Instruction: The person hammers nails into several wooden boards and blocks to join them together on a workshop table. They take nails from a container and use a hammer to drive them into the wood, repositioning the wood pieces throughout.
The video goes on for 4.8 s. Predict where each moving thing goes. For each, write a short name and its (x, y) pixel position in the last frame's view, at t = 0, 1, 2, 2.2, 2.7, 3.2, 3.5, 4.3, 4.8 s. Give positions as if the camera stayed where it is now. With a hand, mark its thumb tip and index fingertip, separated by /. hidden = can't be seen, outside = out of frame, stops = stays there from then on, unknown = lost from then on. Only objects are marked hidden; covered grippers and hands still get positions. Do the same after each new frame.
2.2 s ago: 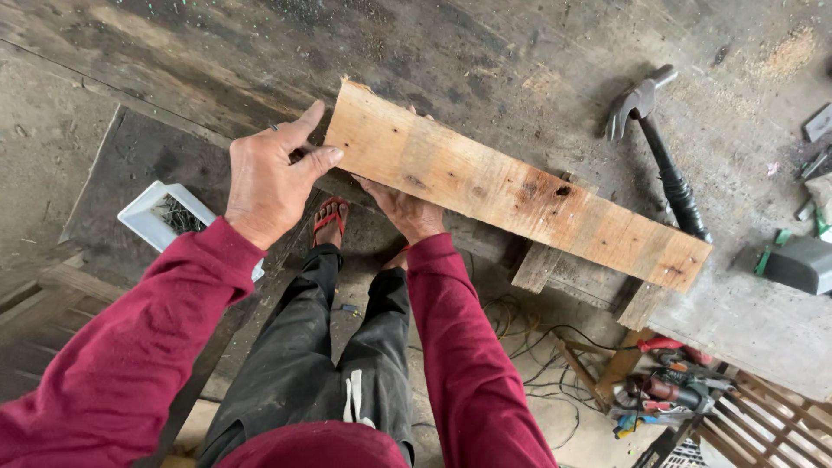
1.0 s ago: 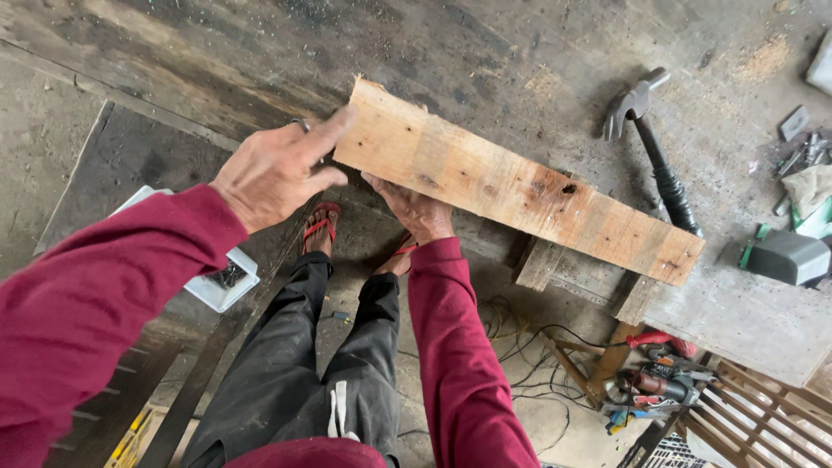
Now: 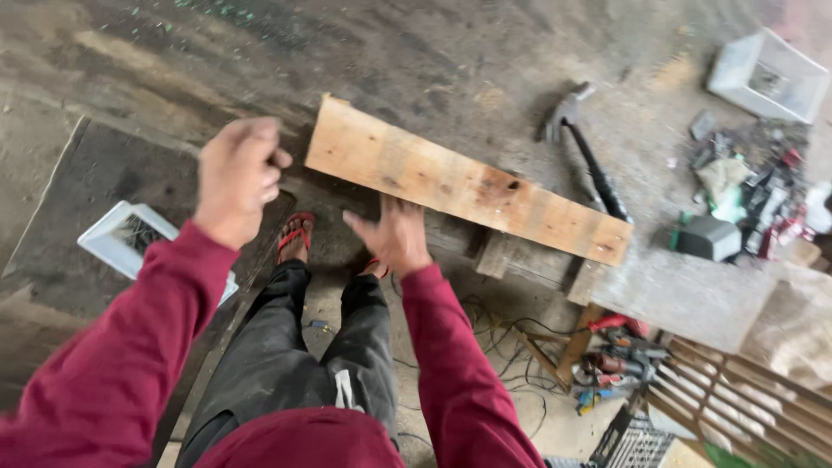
claw hammer with black handle: (581, 146) (634, 139) (440, 225) (439, 225) (440, 221) (450, 218) (425, 203) (433, 225) (634, 318)
thin metal nail: hidden hidden (374, 110) (378, 120) (377, 93) (379, 132) (377, 138) stops
left hand: (272, 138)/(278, 127) (422, 158)/(420, 166) (381, 112)/(377, 111) (378, 115)/(377, 109) (381, 107)/(378, 101) (381, 133)/(379, 125) (379, 139)/(383, 126) (318, 81)/(303, 113) (304, 88)/(299, 111)
right hand: (348, 217)/(380, 174) (648, 190)/(660, 185) (427, 288)/(428, 292) (427, 287)/(429, 292) (429, 286)/(432, 290) (442, 290)/(440, 293) (435, 279)/(438, 280) (427, 284)/(431, 286) (487, 322)/(470, 290)

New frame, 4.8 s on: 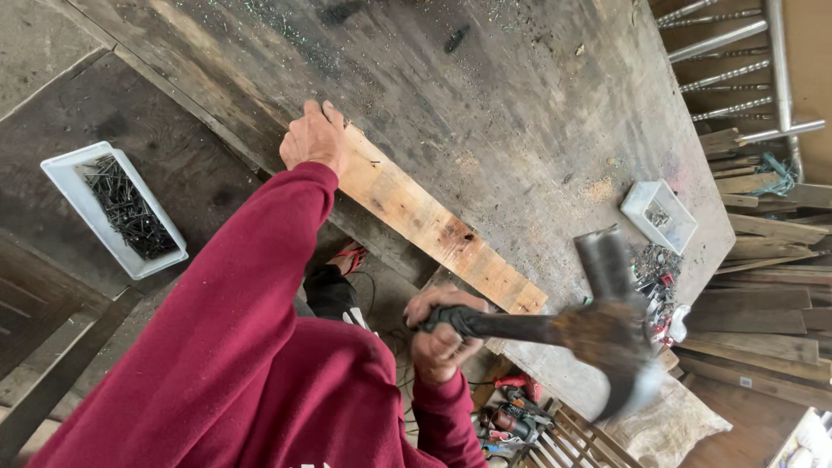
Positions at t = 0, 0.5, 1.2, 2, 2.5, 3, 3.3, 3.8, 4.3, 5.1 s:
claw hammer with black handle: (539, 329) (528, 357) (533, 213) (409, 222) (403, 231) (400, 234) (394, 235) (393, 212) (438, 213) (382, 208)
left hand: (331, 104)/(319, 119) (322, 106)/(307, 112) (318, 116)/(308, 114) (320, 92)/(319, 95) (350, 151)/(353, 154) (366, 145)/(362, 138) (361, 151)/(364, 141) (357, 148)/(359, 138) (304, 90)/(297, 87) (302, 96)/(295, 97)
right hand: (437, 318)/(428, 294) (446, 303)/(438, 277) (462, 296)/(448, 273) (391, 270)/(392, 274) (387, 282)/(387, 287) (387, 288)/(387, 296) (382, 287)/(384, 294) (380, 277)/(385, 286) (411, 271)/(407, 270) (394, 254)/(394, 258)

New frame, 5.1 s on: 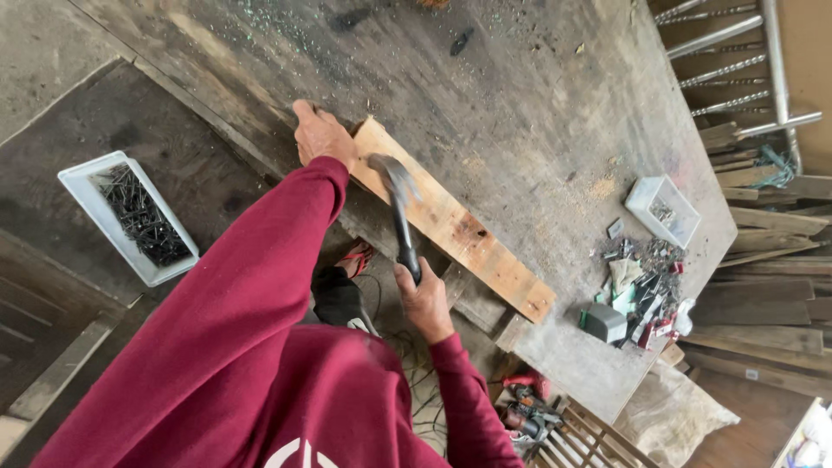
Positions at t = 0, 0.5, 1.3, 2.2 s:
claw hammer with black handle: (399, 218) (412, 212) (403, 210) (141, 157)
left hand: (319, 111)/(312, 112) (310, 108)/(308, 109) (314, 115)/(310, 113) (84, 233)/(66, 230)
right hand: (412, 263)/(411, 266) (407, 266)/(409, 269) (394, 268)/(395, 275) (160, 208)/(180, 190)

